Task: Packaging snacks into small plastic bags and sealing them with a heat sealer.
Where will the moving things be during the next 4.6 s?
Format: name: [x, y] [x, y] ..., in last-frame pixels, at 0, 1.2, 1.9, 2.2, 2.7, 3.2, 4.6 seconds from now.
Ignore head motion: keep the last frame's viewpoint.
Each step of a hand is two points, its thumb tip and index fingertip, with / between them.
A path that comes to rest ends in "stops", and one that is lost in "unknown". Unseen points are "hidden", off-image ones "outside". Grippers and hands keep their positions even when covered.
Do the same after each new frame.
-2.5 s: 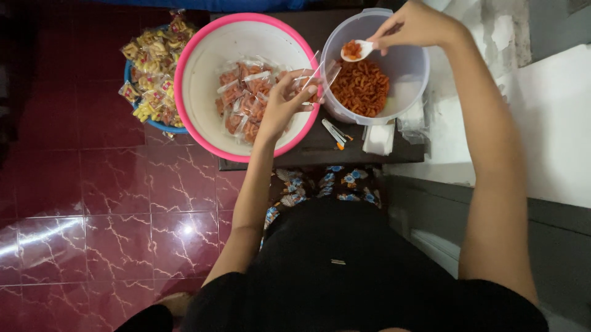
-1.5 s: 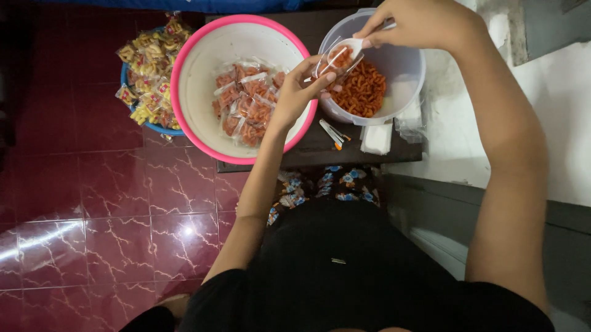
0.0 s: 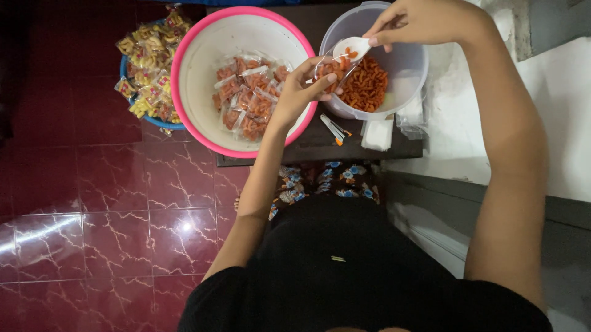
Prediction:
white plastic spoon: [363, 45] [386, 31] [367, 89] [364, 90] [370, 91] stops
small clear plastic bag: [331, 73] [322, 73] [317, 70] [324, 68] [341, 73] [355, 72] [353, 89]
left hand: [335, 77]/[335, 60] [318, 70]/[327, 56] [312, 61]/[322, 63] [315, 60]/[322, 53] [336, 65]/[341, 54] [350, 76]/[352, 70] [350, 79]/[348, 71]
right hand: [369, 42]/[366, 44] [395, 34]/[387, 34] [373, 85]/[370, 91] [367, 88]/[372, 87] [345, 62]/[350, 57] [367, 58]/[376, 41] [365, 61]/[367, 56]

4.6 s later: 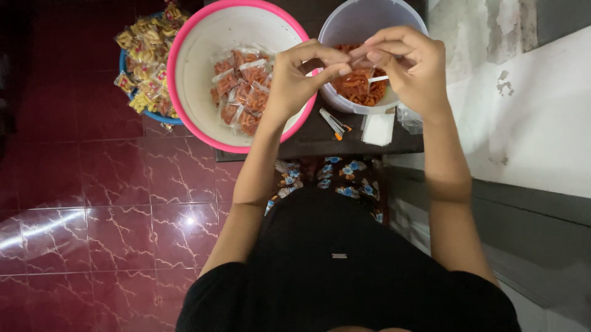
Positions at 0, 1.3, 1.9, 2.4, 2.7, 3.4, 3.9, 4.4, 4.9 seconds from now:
left hand: [350, 69]/[348, 60] [333, 63]/[337, 50] [337, 69]/[341, 57] [333, 73]/[341, 65] [334, 74]/[344, 65] [337, 78]/[343, 76] [336, 64]/[340, 51] [332, 65]/[344, 67] [339, 78]/[342, 70]
right hand: [366, 50]/[367, 44] [362, 56]/[362, 51] [366, 70]/[367, 61] [372, 58]/[368, 55] [377, 58]/[368, 58] [366, 70]/[381, 62] [366, 59]/[363, 50] [372, 62]/[364, 59] [361, 72]/[378, 50]

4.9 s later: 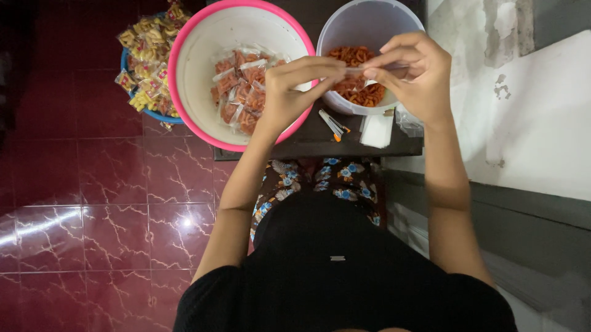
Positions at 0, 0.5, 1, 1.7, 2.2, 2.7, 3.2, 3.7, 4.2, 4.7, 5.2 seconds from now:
small clear plastic bag: [351, 80] [337, 85] [321, 100] [314, 115] [302, 97] [349, 91] [365, 103] [374, 113] [365, 103] [359, 103] [359, 104]
white and orange stapler: [331, 124] [331, 124] [331, 124] [331, 123] [353, 143] [396, 109] [410, 123] [421, 120] [427, 97] [429, 97] [423, 96]
left hand: [341, 78]/[344, 70] [331, 84]/[332, 70] [322, 95]/[321, 89] [315, 115]/[315, 111] [312, 99]/[313, 95] [341, 109]/[358, 97] [350, 128]/[371, 114] [372, 121]/[377, 114] [353, 104]/[351, 96] [340, 100]/[338, 93] [341, 100]/[339, 94]
right hand: [362, 73]/[380, 51] [343, 80]/[359, 69] [327, 109]/[340, 98] [327, 131]/[332, 117] [349, 153]/[346, 136] [378, 117]/[401, 100] [388, 133]/[413, 112] [402, 125]/[421, 117] [421, 108]/[435, 83] [429, 109]/[436, 83] [422, 108]/[428, 82]

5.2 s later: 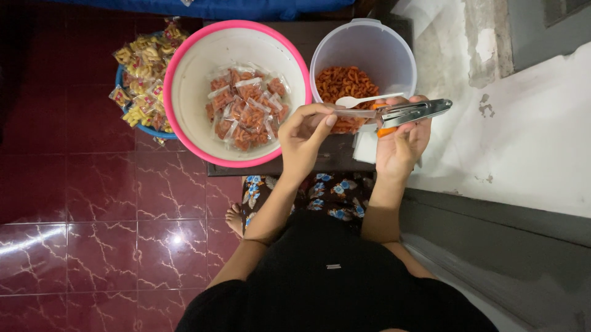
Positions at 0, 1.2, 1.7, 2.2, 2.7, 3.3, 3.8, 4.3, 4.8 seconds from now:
small clear plastic bag: [352, 120] [362, 127] [356, 118] [343, 116] [342, 117] [347, 122] [345, 121] [335, 114] [263, 133]
white and orange stapler: [413, 113] [409, 124] [413, 116] [385, 109] [383, 109] [395, 115] [387, 112] [418, 148] [311, 152]
left hand: [335, 117]/[333, 110] [360, 127]/[356, 121] [344, 116]/[344, 109] [343, 117]/[343, 106] [349, 123]/[344, 110] [355, 128]/[352, 114] [358, 132]/[351, 108] [330, 117]/[318, 96] [275, 131]/[259, 115]
right hand: [412, 124]/[416, 100] [395, 134]/[407, 117] [401, 126]/[415, 102] [375, 119]/[387, 92] [375, 123]/[383, 95] [382, 127]/[388, 107] [377, 123]/[386, 100] [422, 155]/[417, 125] [311, 157]/[316, 147]

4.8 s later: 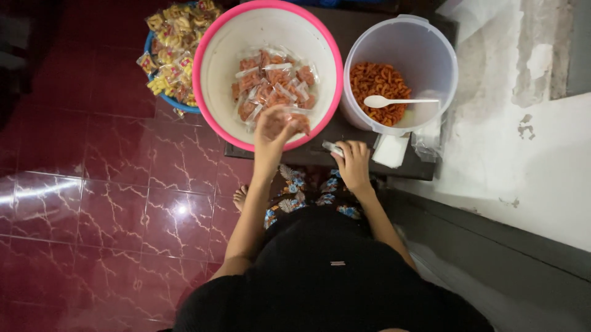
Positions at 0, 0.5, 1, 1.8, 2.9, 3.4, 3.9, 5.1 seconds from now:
small clear plastic bag: [289, 123] [265, 98] [280, 98] stops
white and orange stapler: [336, 150] [333, 138] [340, 138] stops
small clear plastic bag: hidden hidden hidden [393, 148] [368, 149] [368, 139] [366, 134] [368, 138]
left hand: [302, 122]/[288, 104] [270, 97]/[255, 84] [290, 95]/[277, 83] [363, 138]/[372, 139] [365, 146]/[368, 139] [366, 149]/[366, 140] [362, 142]/[363, 137] [378, 153]/[380, 137]
right hand: [331, 152]/[338, 143] [325, 131]/[336, 136] [331, 136]/[339, 126] [385, 149]/[387, 143] [375, 170]/[387, 158] [387, 149]/[385, 147] [392, 141]/[385, 138] [386, 140]/[373, 141]

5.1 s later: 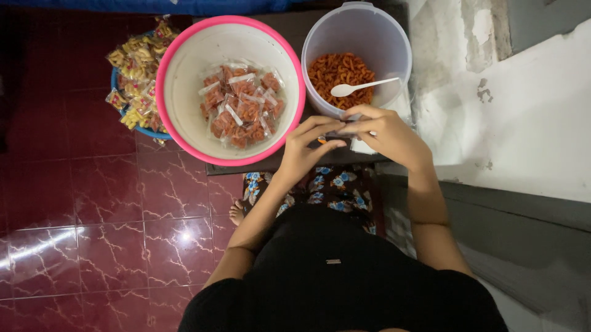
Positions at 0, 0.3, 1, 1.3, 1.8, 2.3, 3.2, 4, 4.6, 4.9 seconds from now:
white plastic spoon: [359, 87] [359, 87] [360, 85] [356, 87] [357, 54] [353, 77] [349, 82] [365, 47] [363, 52] [359, 57]
small clear plastic bag: [342, 129] [343, 128] [320, 130] [301, 123] [294, 119] [295, 122] [290, 122] [298, 81] stops
left hand: [346, 142]/[344, 126] [335, 129]/[345, 119] [309, 126]/[320, 121] [295, 114]/[302, 108] [283, 107]/[289, 103] [282, 107]/[289, 102] [282, 108]/[288, 103] [288, 73]/[294, 67] stops
right hand: [353, 127]/[341, 131] [353, 128]/[344, 126] [367, 83]/[363, 74] [361, 89]/[364, 87] [366, 50]/[369, 53] [357, 70]/[358, 71] [349, 81]/[349, 86] [389, 37]/[372, 46] [374, 47]/[367, 53] [365, 54]/[361, 57]

